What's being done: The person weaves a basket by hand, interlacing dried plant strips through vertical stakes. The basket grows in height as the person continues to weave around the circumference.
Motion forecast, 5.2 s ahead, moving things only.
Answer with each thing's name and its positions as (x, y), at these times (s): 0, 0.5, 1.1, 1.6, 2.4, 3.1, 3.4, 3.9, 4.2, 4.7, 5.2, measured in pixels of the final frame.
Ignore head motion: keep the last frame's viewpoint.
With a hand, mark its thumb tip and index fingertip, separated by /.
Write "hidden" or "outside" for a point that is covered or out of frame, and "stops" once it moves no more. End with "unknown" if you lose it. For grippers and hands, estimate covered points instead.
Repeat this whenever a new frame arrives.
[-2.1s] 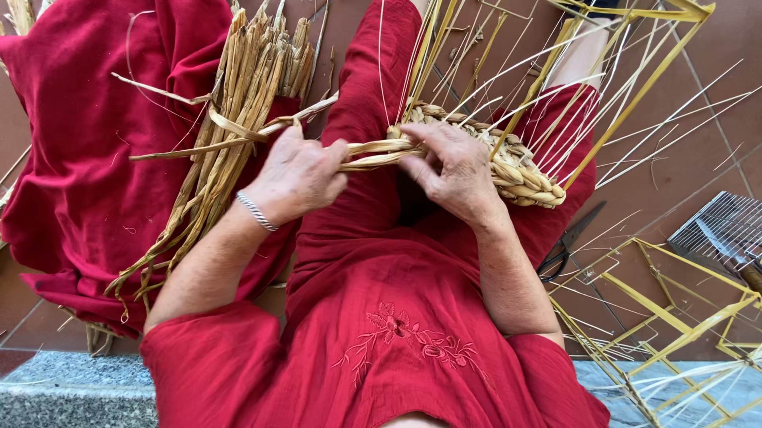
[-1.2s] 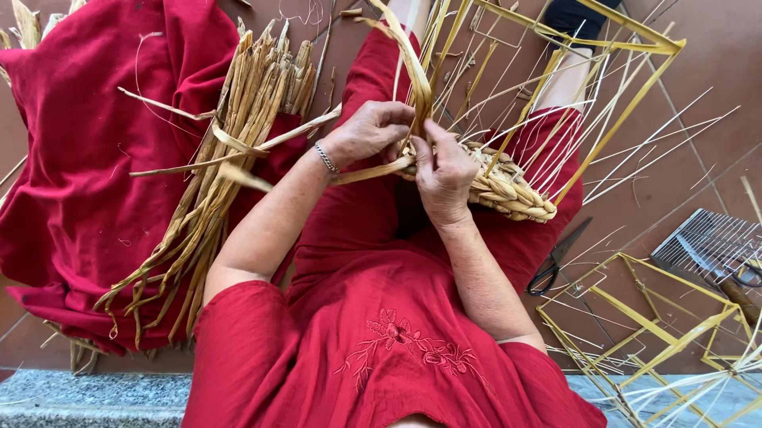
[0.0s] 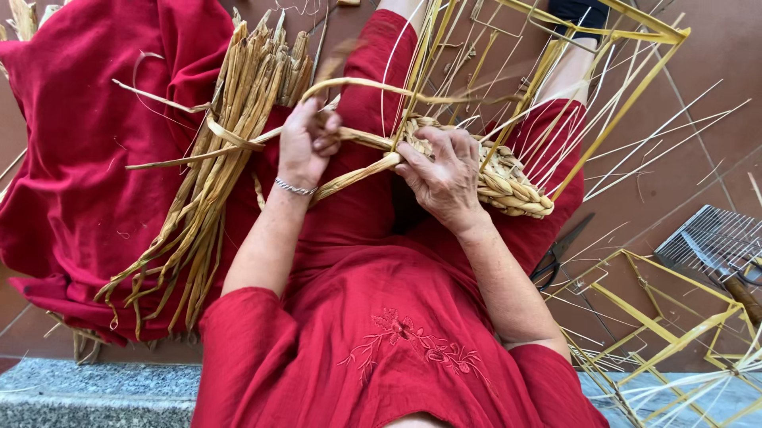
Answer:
partly woven basket with upright stakes: (488, 160) (470, 149) (481, 160) (513, 149) (475, 62) (465, 129) (467, 130) (464, 127) (467, 124) (463, 132) (461, 128)
left hand: (316, 102)/(319, 108) (234, 98)/(248, 105) (359, 131)/(354, 128) (349, 127)/(349, 118) (353, 96)/(336, 42) (398, 153)/(363, 102) (432, 205)/(421, 195) (533, 114)/(536, 96) (468, 134)/(493, 152) (463, 146)/(469, 137) (473, 174)/(484, 162)
right hand: (398, 166)/(402, 148) (490, 187)/(496, 182) (406, 143)/(408, 132) (426, 102)/(445, 108) (616, 85)/(635, 86) (545, 161)/(557, 143) (540, 153)/(546, 143) (539, 152)/(540, 144) (526, 146)/(532, 141) (536, 145)/(538, 145) (529, 140)/(531, 134)

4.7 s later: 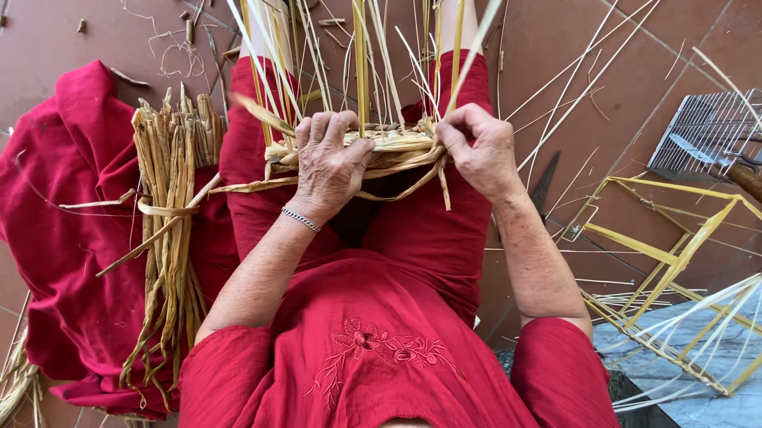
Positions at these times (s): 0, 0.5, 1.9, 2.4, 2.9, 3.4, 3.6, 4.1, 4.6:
partly woven basket with upright stakes: (363, 140) (358, 138) (351, 139) (362, 142) (354, 134) (348, 132) (354, 134) (350, 136) (357, 139)
left hand: (372, 152)/(370, 143) (391, 175)/(393, 161) (372, 170)/(409, 177) (351, 162)/(351, 160) (362, 190)/(360, 158) (386, 185)/(394, 165) (392, 124)/(377, 112) (342, 149)/(362, 165) (347, 163)/(349, 157)
right hand: (437, 125)/(440, 124) (428, 124)/(422, 119) (417, 135)/(419, 131) (417, 129)/(423, 132) (411, 128)/(400, 117) (408, 135)/(407, 125) (414, 137)/(407, 129) (399, 129)/(397, 123) (393, 129)/(400, 131)

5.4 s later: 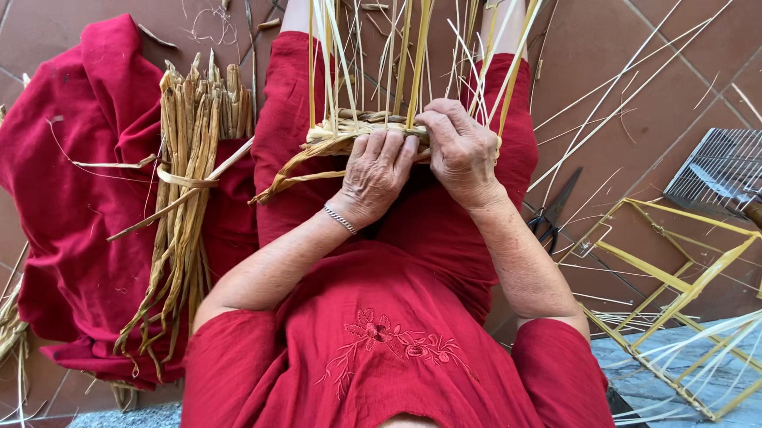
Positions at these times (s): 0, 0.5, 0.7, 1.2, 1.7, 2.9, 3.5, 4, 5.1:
left hand: (410, 163)/(414, 134) (341, 118)/(333, 107) (416, 164)/(429, 148) (405, 109)/(414, 77) (377, 153)/(379, 141) (269, 130)/(283, 134) (354, 168)/(350, 147) (388, 151)/(393, 130) (357, 149)/(347, 140)
right hand: (428, 118)/(423, 113) (413, 139)/(416, 124) (427, 117)/(436, 101) (420, 130)/(417, 128) (420, 122)/(426, 107) (427, 162)/(433, 146) (404, 141)/(400, 123) (411, 127)/(404, 122) (403, 130)/(400, 127)

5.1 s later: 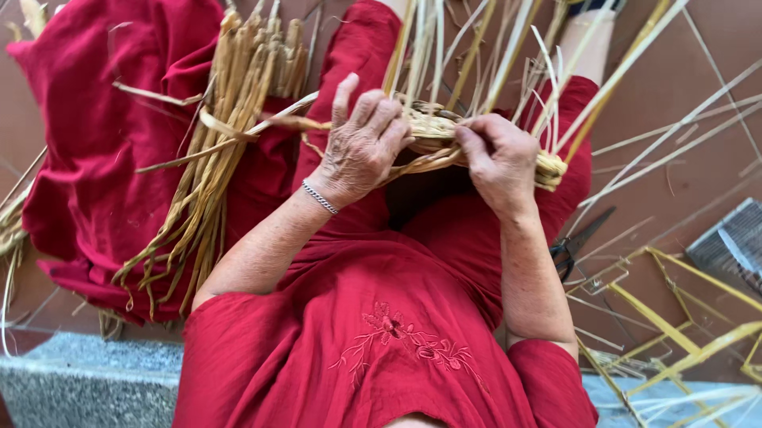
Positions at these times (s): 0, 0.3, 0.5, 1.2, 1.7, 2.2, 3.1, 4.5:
partly woven basket with upright stakes: (443, 131) (464, 135) (457, 133) (465, 131) (454, 134) (463, 143) (461, 136) (463, 130)
tied bundle of dried plant strips: (214, 155) (214, 155) (207, 168) (208, 144) (225, 172) (249, 172) (230, 150) (230, 150)
long thick dried plant strip: hidden hidden hidden (300, 5) (397, 105) (369, 123) (322, 156) (337, 112)
left hand: (409, 137)/(404, 126) (352, 132)/(343, 136) (285, 99)/(278, 98) (296, 29)/(303, 20) (348, 134)/(331, 70) (277, 175)/(248, 136) (395, 173)/(392, 140) (404, 167)/(402, 151)
right hand: (462, 130)/(461, 126) (472, 135)/(478, 131) (468, 131)/(477, 126) (473, 142)/(488, 123) (516, 96)/(520, 87) (731, 101)/(699, 76) (460, 164)/(467, 152) (458, 118)/(460, 105)

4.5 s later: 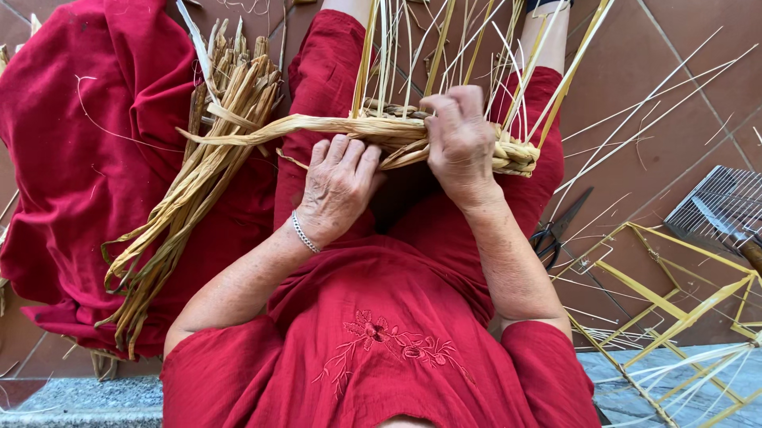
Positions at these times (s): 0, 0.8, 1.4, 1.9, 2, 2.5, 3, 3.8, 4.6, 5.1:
partly woven basket with upright stakes: (435, 128) (436, 122) (444, 127) (441, 129) (441, 130) (447, 131) (447, 128) (449, 130) (460, 139) (454, 134)
long thick dried plant strip: (310, 124) (285, 135) (282, 194) (269, 190) (263, 187) (275, 181) (321, 41) (296, 84) (288, 123) (291, 118)
left hand: (382, 171)/(378, 155) (417, 90)/(400, 89) (393, 166)/(402, 138) (371, 152)/(355, 157) (368, 143)/(364, 141) (362, 164)/(358, 155) (381, 107)/(375, 100) (370, 118)/(367, 84) (409, 177)/(372, 125) (361, 157)/(372, 126)
right hand: (429, 117)/(429, 105) (428, 128)/(422, 118) (413, 124)/(411, 117) (411, 114)/(415, 121) (410, 116)/(415, 121) (407, 114)/(400, 104) (411, 123)/(403, 112) (397, 125)/(394, 118) (387, 107)/(390, 90) (386, 114)/(377, 104)

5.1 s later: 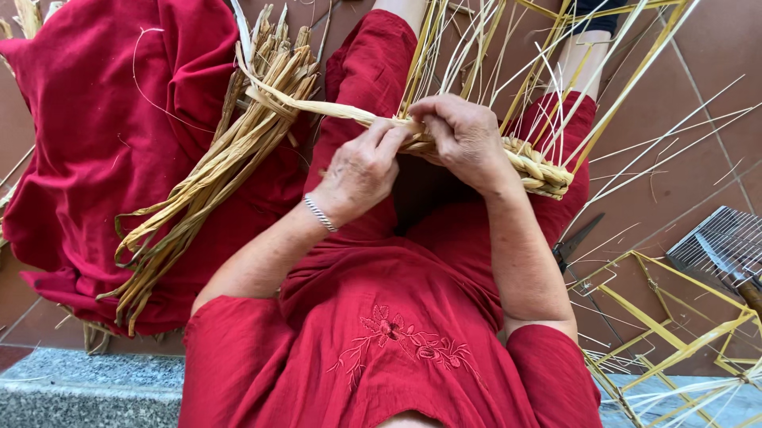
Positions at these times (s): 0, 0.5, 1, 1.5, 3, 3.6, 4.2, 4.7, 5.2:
partly woven basket with upright stakes: (488, 145) (494, 150) (491, 152) (488, 152) (499, 146) (463, 100) (474, 121) (466, 121) (457, 118)
long thick dried plant strip: (327, 109) (315, 112) (300, 134) (291, 157) (370, 54) (416, 26) (456, 62) (453, 48) (424, 57)
left hand: (391, 156)/(407, 127) (401, 112)/(406, 97) (406, 104)/(419, 81) (348, 81)/(361, 99) (352, 134)/(352, 124) (378, 123)/(349, 63) (461, 158)/(473, 131) (478, 184)/(484, 178) (501, 137)/(510, 139)
right hand: (422, 117)/(415, 106) (419, 114)/(433, 92) (405, 131)/(410, 128) (398, 106)/(413, 107) (420, 95)/(428, 84) (574, 136)/(587, 106) (553, 159)/(562, 134) (542, 161)/(541, 150) (528, 158)/(531, 151)

